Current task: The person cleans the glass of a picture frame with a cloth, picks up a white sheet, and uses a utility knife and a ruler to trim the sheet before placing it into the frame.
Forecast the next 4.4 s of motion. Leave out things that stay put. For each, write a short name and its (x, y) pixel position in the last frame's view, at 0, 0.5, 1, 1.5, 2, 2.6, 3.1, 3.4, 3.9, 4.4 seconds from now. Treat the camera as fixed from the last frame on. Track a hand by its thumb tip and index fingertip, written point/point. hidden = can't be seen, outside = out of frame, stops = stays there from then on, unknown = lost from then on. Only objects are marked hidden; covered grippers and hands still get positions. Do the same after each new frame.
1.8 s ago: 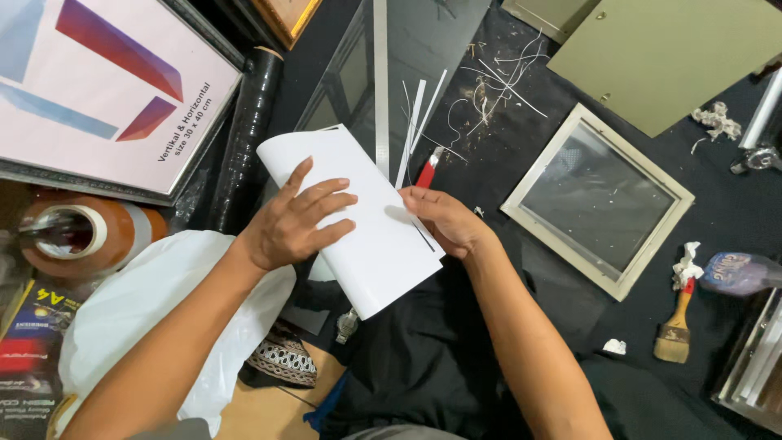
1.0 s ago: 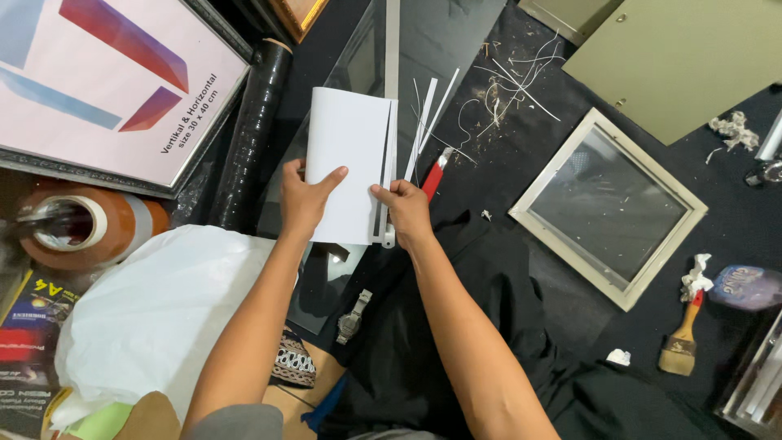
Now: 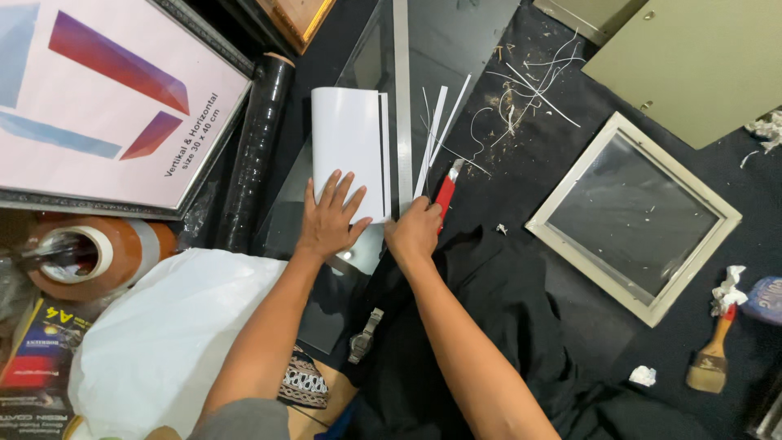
white paper sheet: (349, 154) (347, 151) (346, 149) (345, 148) (348, 144) (432, 147) (664, 233) (647, 232) (647, 237) (651, 238)
left hand: (374, 218)/(366, 188) (372, 213)/(360, 187) (370, 212)/(360, 187) (377, 218)/(361, 186) (357, 215)/(355, 181) (371, 216)/(330, 190) (604, 216)/(584, 183) (569, 218)/(577, 188) (573, 224)/(580, 197) (570, 222)/(571, 194)
right hand: (392, 224)/(418, 207) (402, 224)/(409, 221) (398, 212)/(414, 202) (385, 209)/(396, 200) (373, 216)/(388, 194) (487, 203)/(483, 186) (694, 310)/(693, 306) (671, 310)/(677, 301) (676, 319)/(681, 295) (685, 327)/(686, 300)

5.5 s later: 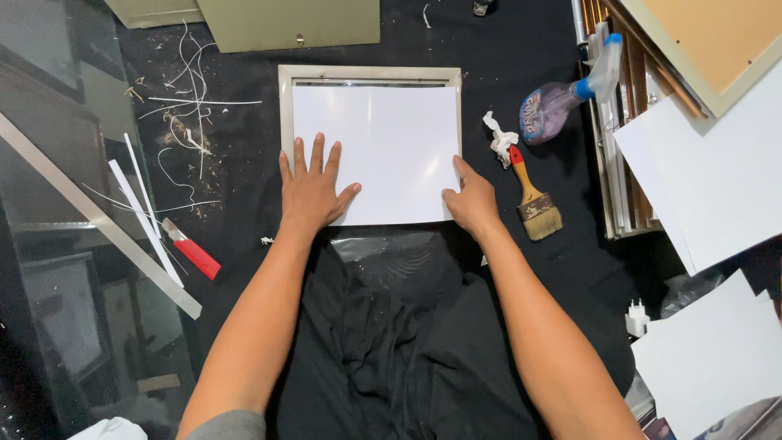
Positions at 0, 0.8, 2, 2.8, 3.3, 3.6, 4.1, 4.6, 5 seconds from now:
white paper sheet: (376, 155) (376, 155) (384, 128) (380, 147) (378, 156) (382, 154) (345, 172) (111, 223) (63, 324)
left hand: (361, 184)/(336, 147) (384, 165)/(363, 118) (321, 144)/(279, 152) (374, 162)/(372, 159) (372, 175)/(382, 169) (376, 181)/(384, 164) (348, 196)/(323, 173) (95, 250)/(77, 237) (55, 331)/(29, 335)
right hand: (448, 192)/(457, 159) (450, 199)/(458, 164) (470, 161)/(466, 144) (412, 212)/(404, 193) (407, 205)/(403, 195) (405, 195)/(407, 190) (377, 198)/(382, 199) (167, 220)/(183, 224) (132, 322)/(141, 316)

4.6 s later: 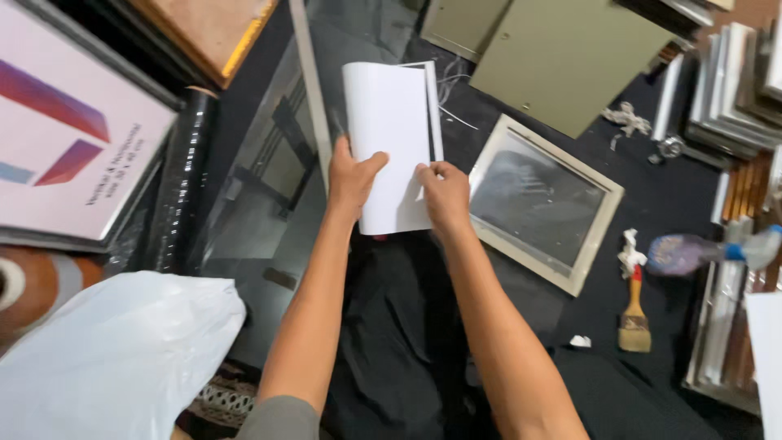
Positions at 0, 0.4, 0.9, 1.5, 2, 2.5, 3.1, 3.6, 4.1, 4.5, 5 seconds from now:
white paper sheet: (392, 147) (270, 190) stops
long steel ruler: (310, 79) (310, 79) (310, 79) (310, 79) (326, 122) (301, 136) (298, 148) stops
red utility knife: (380, 203) (380, 203) (380, 203) (380, 203) (380, 203) (380, 203) (380, 203) (376, 204) (385, 198) (350, 201) (328, 218)
left hand: (388, 156)/(364, 142) (273, 191)/(242, 182) (289, 200)/(245, 175) (285, 201)/(285, 174) (310, 207)/(295, 182) (300, 206)/(296, 182) (308, 210)/(305, 184) stops
right hand: (420, 167)/(421, 176) (310, 220)/(311, 220) (318, 219)/(319, 218) (322, 233)/(331, 214) (342, 242)/(354, 229) (319, 275)/(326, 264) (331, 243)/(346, 224) (364, 223)/(387, 214) (363, 187)/(387, 207) (346, 208)/(353, 204) (316, 218)/(321, 189)

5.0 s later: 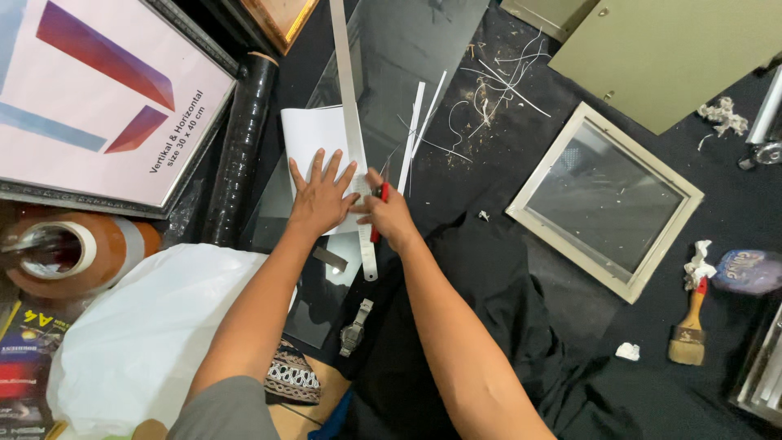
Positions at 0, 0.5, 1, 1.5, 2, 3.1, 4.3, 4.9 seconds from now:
red utility knife: (380, 203) (387, 204) (388, 210) (374, 217) (394, 217) stops
left hand: (357, 194)/(355, 164) (356, 194)/(347, 164) (359, 178)/(340, 148) (354, 174)/(356, 146) (368, 182)/(357, 149) stops
right hand: (366, 202)/(371, 170) (375, 215)/(383, 209) (374, 228)/(394, 218) (366, 230)/(381, 223) (379, 234)/(389, 229) (378, 231)/(397, 226) (378, 231)/(395, 227) (376, 229)/(391, 230)

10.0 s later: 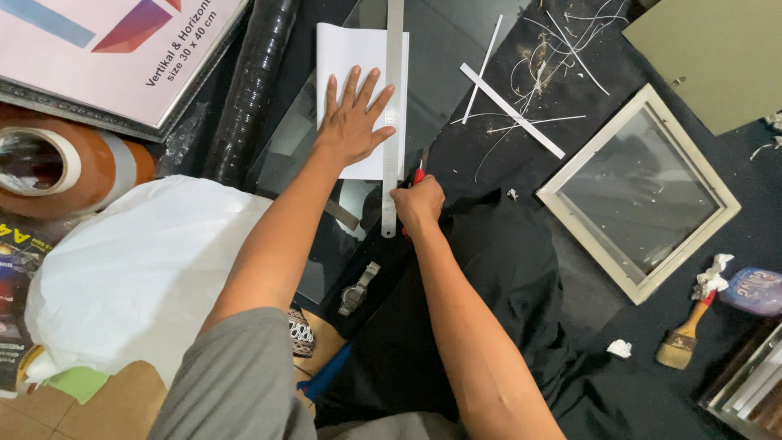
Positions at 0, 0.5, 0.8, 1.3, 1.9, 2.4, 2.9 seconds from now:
red utility knife: (418, 177) (418, 177) (419, 176) (419, 164) (409, 50) (402, 72) (401, 145)
left hand: (393, 127)/(391, 85) (394, 128)/(391, 85) (394, 129)/(391, 84) (390, 161)/(393, 57) (387, 159)/(391, 63) (388, 155)/(394, 56) (396, 153)/(393, 56)
right hand: (395, 192)/(414, 189) (397, 193)/(412, 190) (397, 193)/(411, 190) (410, 182)/(424, 168) (411, 81)/(418, 34) (403, 100)/(413, 53) (406, 174)/(412, 131)

